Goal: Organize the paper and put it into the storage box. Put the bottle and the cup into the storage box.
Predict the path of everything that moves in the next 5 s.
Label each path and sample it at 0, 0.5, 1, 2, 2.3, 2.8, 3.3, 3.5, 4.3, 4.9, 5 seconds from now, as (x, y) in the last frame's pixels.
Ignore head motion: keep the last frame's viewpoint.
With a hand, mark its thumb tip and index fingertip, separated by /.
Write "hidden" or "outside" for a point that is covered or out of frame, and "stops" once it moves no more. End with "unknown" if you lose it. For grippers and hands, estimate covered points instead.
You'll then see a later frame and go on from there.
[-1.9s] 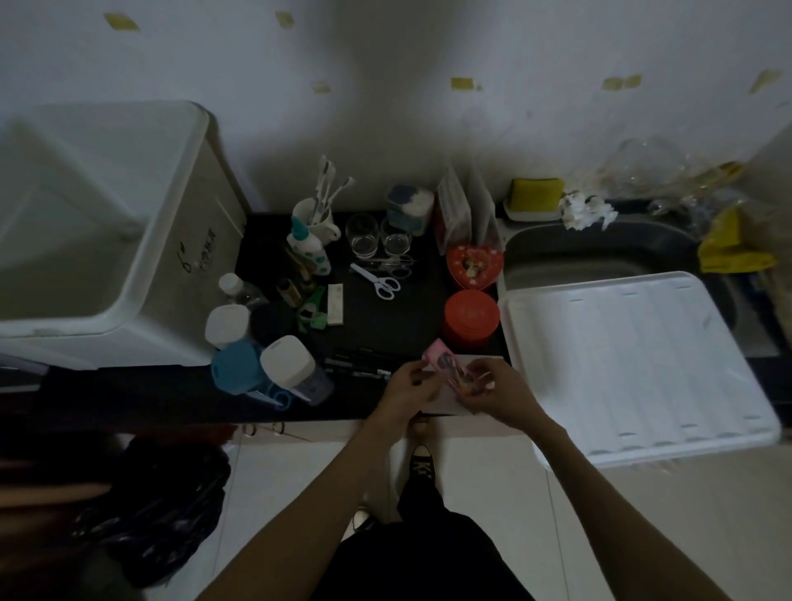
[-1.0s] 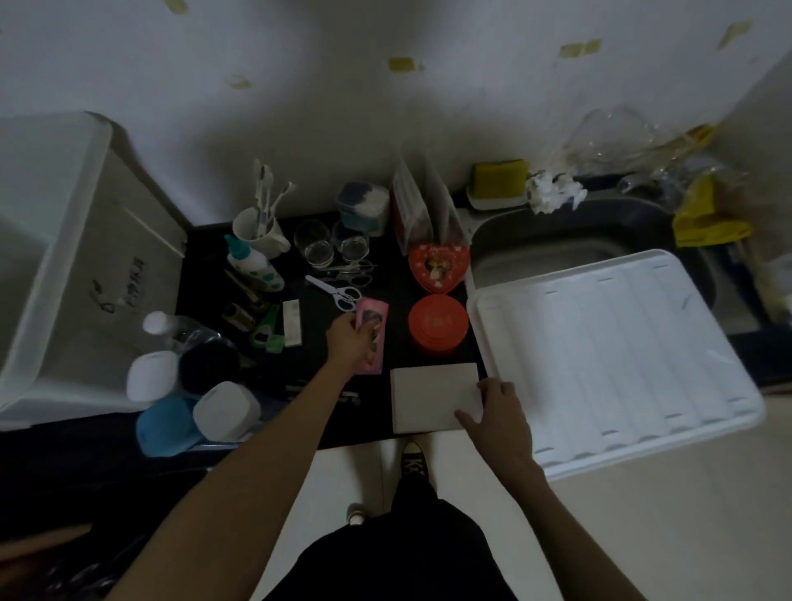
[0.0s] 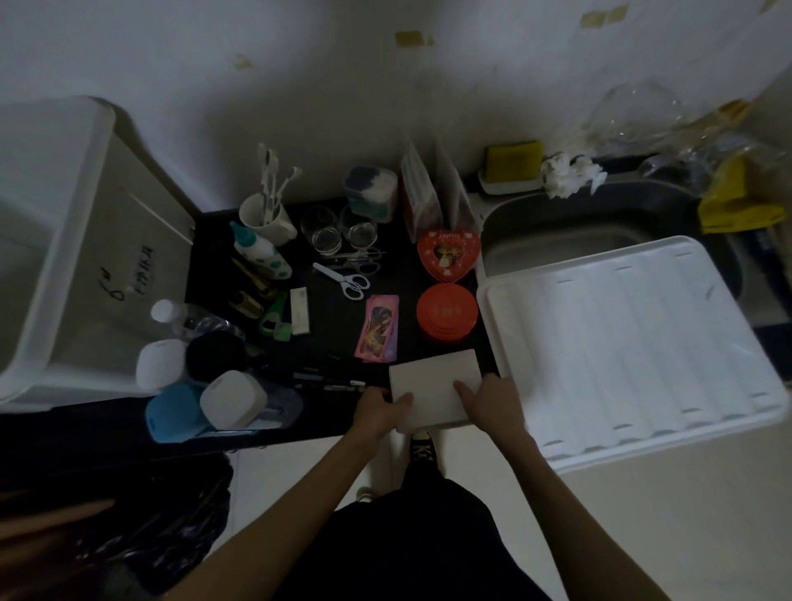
stack of white paper: (436, 389) (435, 336) (320, 256) outside outside (35, 301) (114, 365) (118, 365) (110, 367) stops
left hand: (410, 397)/(402, 395) (399, 345)/(389, 341) (277, 223)/(336, 236) outside outside outside (71, 360)/(85, 353) (79, 348)/(86, 348) (43, 295)/(60, 292) (135, 248)/(147, 240) (176, 270)/(187, 258)
right hand: (455, 382)/(481, 390) (466, 321)/(470, 304) (326, 195)/(309, 182) (35, 213)/(12, 247) outside (33, 273)/(52, 272) (112, 334)/(133, 335) (119, 329)/(137, 332) (42, 278)/(61, 279) (294, 250)/(291, 248) (313, 263)/(308, 259)

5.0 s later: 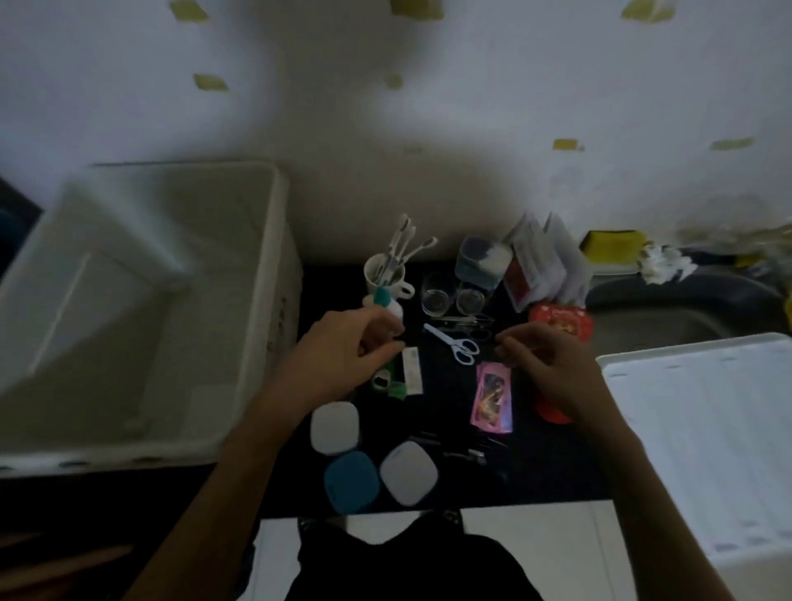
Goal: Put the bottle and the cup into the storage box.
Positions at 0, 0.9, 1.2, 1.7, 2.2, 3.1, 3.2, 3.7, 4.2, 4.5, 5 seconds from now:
blue water bottle: (353, 481) (353, 486) (352, 486) (329, 504) (261, 400) (105, 305) (129, 317) (184, 317) (193, 306) (197, 299) (190, 296)
clear bottle with white square cap: (408, 471) (408, 470) (409, 471) (448, 456) (386, 320) (160, 266) (158, 278) (217, 308) (224, 309) (222, 306) (215, 300)
left hand: (401, 345)/(404, 333) (389, 522)/(341, 470) (381, 512)/(342, 465) (357, 541)/(312, 481) (221, 325)/(249, 323) (93, 251)/(118, 269) (119, 274)/(137, 290) (180, 291)/(183, 311) (170, 298)/(166, 283) (184, 309)/(181, 297) (175, 298)/(176, 291)
right hand: (507, 345)/(499, 339) (417, 515)/(414, 449) (403, 516)/(409, 452) (446, 493)/(454, 417) (390, 287)/(364, 273) (102, 241)/(145, 258) (119, 257)/(146, 281) (202, 290)/(217, 312) (210, 295)/(240, 292) (197, 305)/(238, 284) (198, 285)/(240, 279)

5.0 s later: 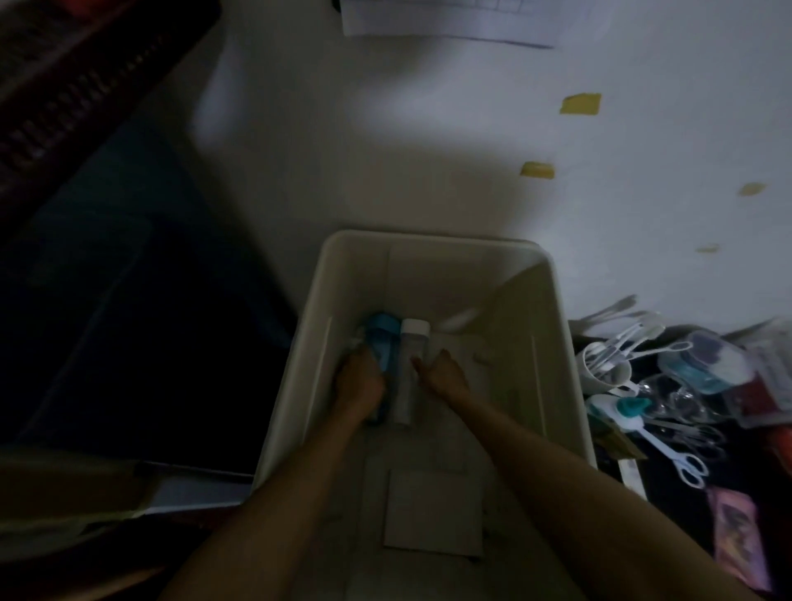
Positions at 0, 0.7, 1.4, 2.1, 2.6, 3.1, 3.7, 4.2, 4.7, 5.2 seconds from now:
clear bottle with white square cap: (649, 595) (649, 595) outside outside (449, 385) (438, 370) (435, 385) (432, 370) (441, 386) (441, 386)
dark bottle with black cap: outside outside outside outside (531, 406) (477, 382) (471, 385) (466, 377) stops
left hand: (377, 365)/(370, 353) (751, 545)/(739, 513) outside/(664, 573) outside (454, 340)/(438, 354) (452, 346)/(435, 341) (441, 443)/(449, 363) (433, 402)/(419, 354) (475, 356)/(470, 346) outside
right hand: (411, 357)/(440, 349) (767, 505)/(746, 485) outside/(701, 562) outside (523, 351)/(507, 363) (460, 352)/(480, 333) (469, 383)/(487, 350) (457, 363)/(471, 344) (573, 385)/(578, 354) outside

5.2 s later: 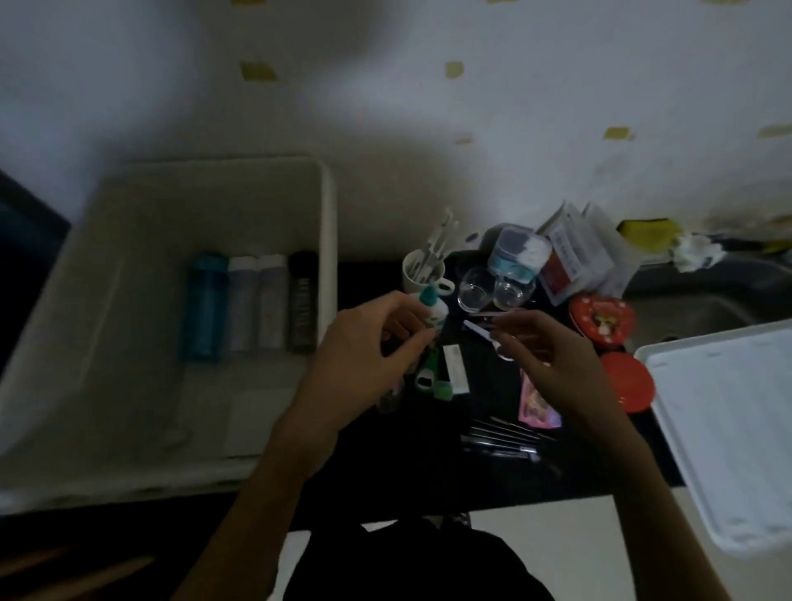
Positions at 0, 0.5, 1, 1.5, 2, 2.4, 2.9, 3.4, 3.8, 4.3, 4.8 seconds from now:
bunch of black pens: (505, 441) (504, 445) (487, 446) (484, 439) (517, 388) (503, 383) (540, 352) (556, 375) (509, 393) (483, 379) (430, 314)
left hand: (432, 334)/(433, 317) (486, 452)/(471, 444) (482, 459)/(462, 452) (481, 462)/(477, 453) (480, 411)/(515, 422) (496, 402)/(515, 391) (480, 417)/(485, 424) (514, 467)/(500, 460) (510, 374)/(519, 382) (480, 337)/(486, 361) (459, 305)/(453, 321)
right hand: (500, 339)/(496, 324) (526, 458)/(521, 415) (504, 459)/(500, 417) (503, 443)/(496, 430) (502, 392)/(494, 400) (503, 384)/(487, 372) (529, 351)/(518, 362) (545, 370)/(547, 378) (519, 407)/(517, 401) (541, 358)/(497, 373) (449, 284)/(416, 304)

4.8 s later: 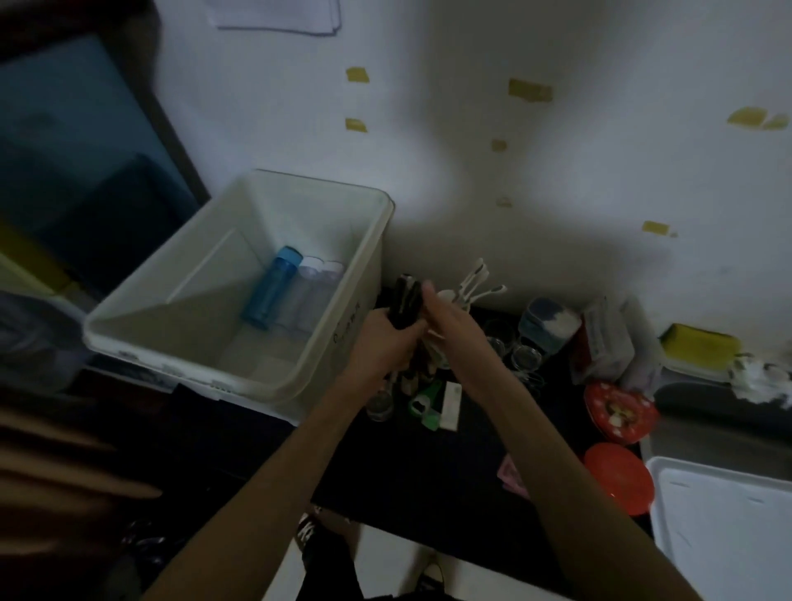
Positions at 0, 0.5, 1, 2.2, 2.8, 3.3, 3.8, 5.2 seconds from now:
stack of pink printed packets: (512, 475) (512, 475) (512, 475) (512, 475) (512, 475) (512, 475) (526, 453) (353, 266)
bunch of black pens: (406, 310) (270, 242) (241, 252) (284, 349) (293, 348) stops
left hand: (434, 313)/(427, 325) (290, 274)/(277, 277) (215, 291)/(222, 292) (251, 345)/(255, 346) (300, 265)/(303, 266) (480, 387)/(478, 387) (517, 468)/(517, 455) (343, 239)/(352, 211)
right hand: (422, 286)/(401, 302) (256, 222)/(250, 244) (231, 236)/(230, 248) (282, 350)/(290, 347) (354, 275)/(352, 268) (534, 411)/(536, 404) (529, 454)/(542, 467) (372, 277)/(352, 286)

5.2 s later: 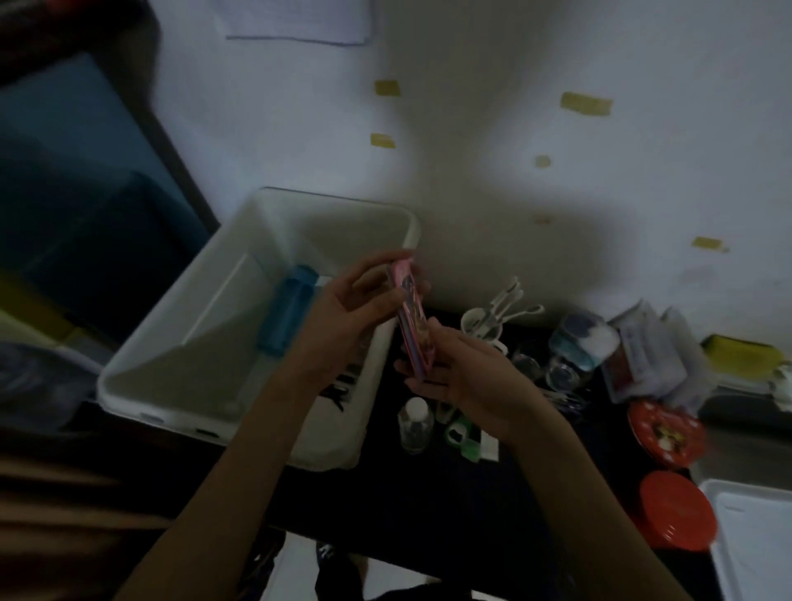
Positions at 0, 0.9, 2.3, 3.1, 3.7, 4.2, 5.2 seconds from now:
stack of pink printed packets: (412, 317) (284, 383) (286, 427) (295, 423) (295, 423) hidden hidden
left hand: (404, 291)/(409, 255) (270, 384)/(291, 369) (263, 416)/(273, 418) (278, 350)/(283, 357) (496, 361)/(496, 348) (549, 381)/(551, 343) (489, 330)/(477, 294)
right hand: (431, 326)/(406, 334) (305, 389)/(320, 385) (326, 415)/(335, 417) (302, 343)/(309, 349) (583, 394)/(591, 386) (577, 389)/(600, 357) (513, 349)/(518, 353)

